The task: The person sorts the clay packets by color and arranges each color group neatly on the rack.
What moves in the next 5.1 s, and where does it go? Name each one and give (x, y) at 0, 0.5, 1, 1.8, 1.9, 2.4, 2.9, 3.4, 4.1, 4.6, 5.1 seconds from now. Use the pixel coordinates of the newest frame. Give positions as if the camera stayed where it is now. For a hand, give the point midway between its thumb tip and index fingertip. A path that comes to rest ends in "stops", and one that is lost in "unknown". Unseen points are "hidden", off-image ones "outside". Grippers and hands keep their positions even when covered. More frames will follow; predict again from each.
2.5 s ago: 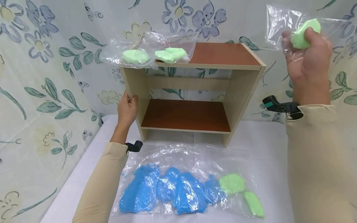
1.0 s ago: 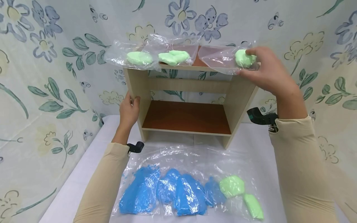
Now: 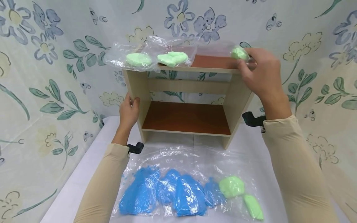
green clay packet: (240, 54) (251, 37) (251, 32) (201, 55) (200, 57) stops
right hand: (244, 55) (255, 34) (256, 30) (204, 55) (204, 58) (203, 60) (204, 61) (231, 91) (243, 179) (256, 208) (255, 207)

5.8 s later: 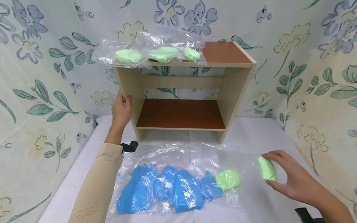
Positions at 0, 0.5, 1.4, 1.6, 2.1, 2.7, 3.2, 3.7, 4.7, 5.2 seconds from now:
green clay packet: (267, 169) (294, 139) (309, 102) (314, 86) (300, 56) (264, 7) (214, 17) (223, 50) (211, 50) (214, 56)
right hand: (268, 170) (298, 138) (316, 102) (321, 85) (305, 53) outside (217, 17) (222, 48) (216, 46) (217, 54)

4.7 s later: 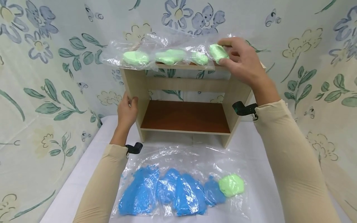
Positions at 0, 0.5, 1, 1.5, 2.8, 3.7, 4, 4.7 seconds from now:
green clay packet: (231, 185) (231, 185) (231, 185) (231, 185) (231, 185) (232, 180) (234, 180) (262, 166)
right hand: (224, 49) (225, 57) (222, 57) (242, 98) (255, 185) (245, 174) (241, 175) (272, 161)

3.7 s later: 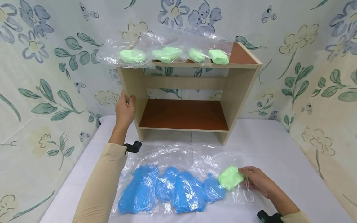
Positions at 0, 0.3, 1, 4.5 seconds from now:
green clay packet: (231, 178) (232, 177) (261, 162) (241, 51)
right hand: (244, 171) (240, 173) (271, 158) (258, 46)

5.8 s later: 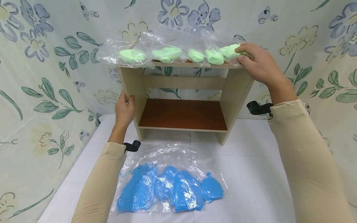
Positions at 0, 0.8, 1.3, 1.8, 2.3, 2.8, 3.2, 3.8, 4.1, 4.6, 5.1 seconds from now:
small blue clay packet: (211, 188) (211, 188) (211, 188) (211, 188) (211, 188) (211, 188) (213, 185) (213, 179) (214, 177) (215, 174) (213, 174)
right hand: (242, 51) (269, 86) (244, 141) (228, 170) (225, 179) (222, 176) (222, 175) (218, 170) (218, 165) (221, 164) (217, 166)

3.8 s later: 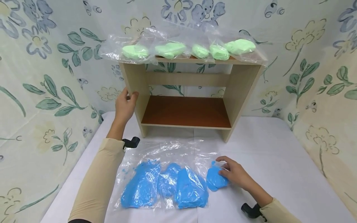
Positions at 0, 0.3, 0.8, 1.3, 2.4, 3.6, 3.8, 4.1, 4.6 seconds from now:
small blue clay packet: (217, 177) (218, 175) (218, 171) (217, 172) (214, 156) (177, 118) (173, 117) (171, 117) (163, 111)
right hand: (221, 168) (221, 163) (225, 162) (221, 164) (220, 148) (184, 111) (180, 110) (177, 109) (173, 107)

